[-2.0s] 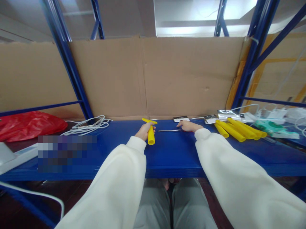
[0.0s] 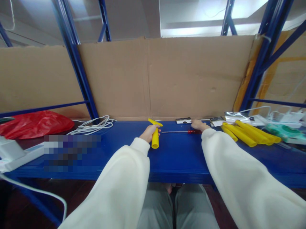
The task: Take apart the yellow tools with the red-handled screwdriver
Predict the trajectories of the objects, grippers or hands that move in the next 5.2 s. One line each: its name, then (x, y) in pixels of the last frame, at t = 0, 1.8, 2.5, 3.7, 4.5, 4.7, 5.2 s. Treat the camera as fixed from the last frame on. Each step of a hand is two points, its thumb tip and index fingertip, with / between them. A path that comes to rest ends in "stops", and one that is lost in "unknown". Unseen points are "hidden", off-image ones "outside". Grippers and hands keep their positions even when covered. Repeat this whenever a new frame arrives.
red-handled screwdriver: (187, 132) (187, 132) (187, 131) (189, 132) (190, 130) (189, 126) (189, 126)
left hand: (159, 127)/(161, 125) (159, 127)/(162, 125) (159, 127)/(162, 126) (155, 129)/(151, 125) (155, 129)/(151, 125) (159, 129)/(154, 124) (162, 130)/(159, 124)

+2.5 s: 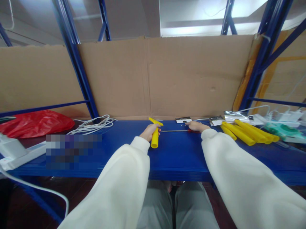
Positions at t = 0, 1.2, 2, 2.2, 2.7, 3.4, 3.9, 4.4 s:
left hand: (159, 126)/(162, 125) (154, 128)/(151, 124) (155, 128)/(151, 124) (158, 128)/(154, 124) (162, 129)/(159, 123) stops
right hand: (189, 126)/(183, 124) (189, 132)/(188, 131) (191, 130)/(189, 129) (189, 127)/(189, 126) (189, 127)/(188, 126) (189, 128)/(189, 128) (187, 134)/(189, 133) (187, 134)/(190, 132)

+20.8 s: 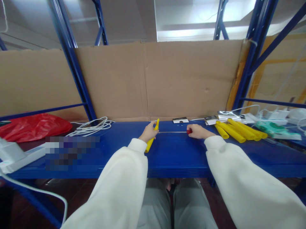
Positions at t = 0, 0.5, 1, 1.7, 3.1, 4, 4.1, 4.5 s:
left hand: (158, 131)/(158, 125) (158, 131)/(158, 126) (159, 132)/(158, 126) (158, 132)/(158, 125) (164, 127)/(160, 122) stops
right hand: (191, 134)/(188, 134) (190, 134)/(188, 134) (190, 134)/(188, 134) (190, 135)/(186, 134) (161, 129)/(160, 129) (185, 126)/(186, 126) (185, 127)/(186, 128) (183, 126)/(183, 126)

